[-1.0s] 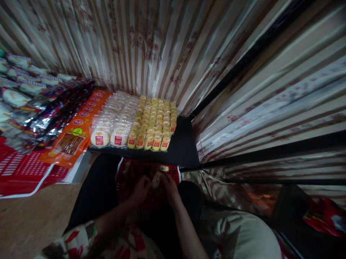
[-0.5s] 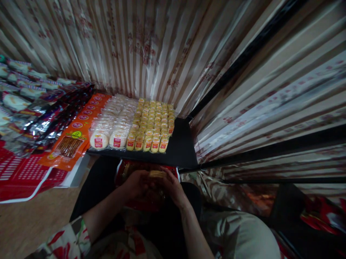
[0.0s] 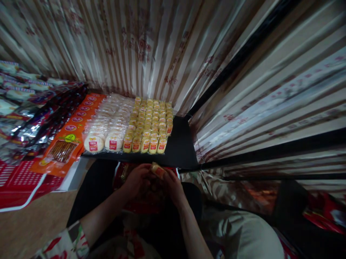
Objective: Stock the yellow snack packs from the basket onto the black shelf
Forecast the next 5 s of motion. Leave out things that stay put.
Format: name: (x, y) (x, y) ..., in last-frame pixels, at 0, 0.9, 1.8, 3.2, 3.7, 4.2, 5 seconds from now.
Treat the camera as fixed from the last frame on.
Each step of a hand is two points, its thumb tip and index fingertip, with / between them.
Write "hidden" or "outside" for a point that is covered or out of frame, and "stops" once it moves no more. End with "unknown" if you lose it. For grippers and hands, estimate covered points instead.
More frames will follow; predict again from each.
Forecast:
yellow snack pack with red label: (158, 170) (175, 159) (172, 132) stops
left hand: (150, 171)/(153, 166) (164, 169)/(165, 160) (173, 154)/(174, 145) (166, 187)/(169, 183) unknown
right hand: (164, 172)/(162, 169) (176, 162)/(175, 157) (171, 136)/(172, 130) (179, 154)/(177, 152) (165, 181)/(163, 178) (151, 176)/(152, 174) (166, 177)/(166, 169)

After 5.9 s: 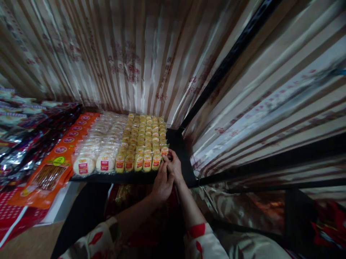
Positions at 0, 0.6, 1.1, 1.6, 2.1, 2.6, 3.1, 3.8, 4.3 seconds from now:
yellow snack pack with red label: hidden hidden hidden hidden hidden hidden (148, 203) (155, 193) (171, 172)
left hand: (172, 174)/(168, 162) (171, 176)/(166, 163) (159, 187)/(163, 179) (148, 207)/(152, 203) (146, 211)/(151, 210) (145, 212)/(149, 210) (141, 200)/(142, 190) (150, 197)/(148, 191) (160, 190)/(163, 184)
right hand: (164, 155)/(166, 150) (163, 155)/(165, 152) (164, 157)/(165, 155) (159, 185)/(158, 188) (154, 199)/(153, 193) (159, 198)/(157, 191) (150, 203)/(145, 197) (162, 193)/(160, 190) (174, 173)/(175, 164)

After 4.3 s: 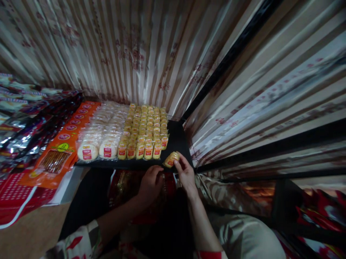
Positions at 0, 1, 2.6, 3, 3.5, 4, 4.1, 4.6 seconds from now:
yellow snack pack with red label: (171, 160) (164, 149) (164, 146) stops
yellow snack pack with red label: hidden hidden hidden (145, 192) (152, 176) (158, 175) (161, 173) (168, 156)
left hand: (161, 176)/(164, 170) (156, 168)/(161, 162) (142, 196)/(146, 198) (141, 190)/(143, 187) (149, 179)/(150, 171) (154, 180)/(151, 173) (157, 179)/(154, 173) (157, 173)/(163, 169)
right hand: (175, 160)/(176, 153) (166, 150)/(166, 145) unknown

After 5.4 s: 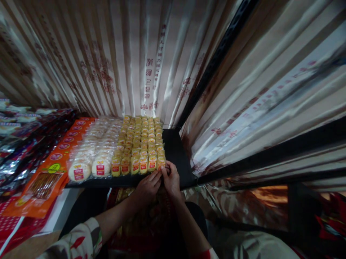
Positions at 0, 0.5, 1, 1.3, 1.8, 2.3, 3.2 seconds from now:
left hand: (158, 186)/(163, 177) (158, 187)/(162, 176) (159, 186)/(162, 175) (160, 186)/(164, 174) (160, 184)/(163, 173) (161, 184)/(162, 171) (162, 184)/(163, 169)
right hand: (163, 166)/(163, 162) (162, 165)/(164, 165) (162, 163)/(164, 163) (162, 163)/(163, 163) (162, 163)/(163, 163) (170, 143)/(163, 139) (169, 137)/(161, 133)

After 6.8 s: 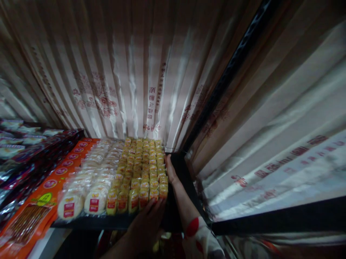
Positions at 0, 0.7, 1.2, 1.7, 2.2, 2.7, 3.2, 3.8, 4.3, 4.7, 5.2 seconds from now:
left hand: (166, 229)/(166, 207) (165, 230)/(166, 207) (165, 230)/(166, 208) (164, 231)/(165, 210) (163, 230)/(164, 212) (159, 231)/(156, 208) (159, 225)/(157, 205) (161, 225)/(158, 203) (160, 224)/(157, 205) (159, 224)/(158, 206) (153, 232)/(150, 212)
right hand: (170, 154)/(160, 151) (178, 171)/(167, 163) (169, 184)/(168, 173) (161, 193)/(164, 178) (161, 194)/(166, 179) (161, 194)/(166, 179) (162, 192)/(167, 179) (161, 193)/(164, 181) (158, 193)/(165, 180) stops

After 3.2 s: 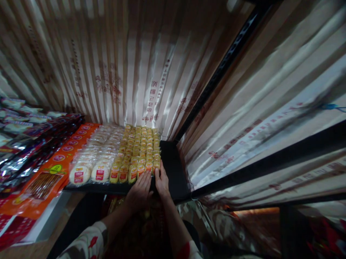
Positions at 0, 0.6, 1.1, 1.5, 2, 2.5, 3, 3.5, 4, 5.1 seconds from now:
left hand: (153, 191)/(152, 177) (154, 191)/(152, 176) (153, 190)/(152, 177) (153, 189)/(153, 178) (148, 195)/(146, 181) (148, 190)/(147, 177) (148, 189)/(146, 175) (148, 187)/(147, 175) stops
right hand: (157, 168)/(161, 160) (156, 169)/(159, 161) (153, 169)/(159, 161) (152, 168)/(159, 160) (152, 168)/(158, 160) (152, 168)/(158, 160) (152, 168)/(158, 160) (151, 168)/(158, 160) (147, 170)/(158, 160) (147, 169)/(159, 160)

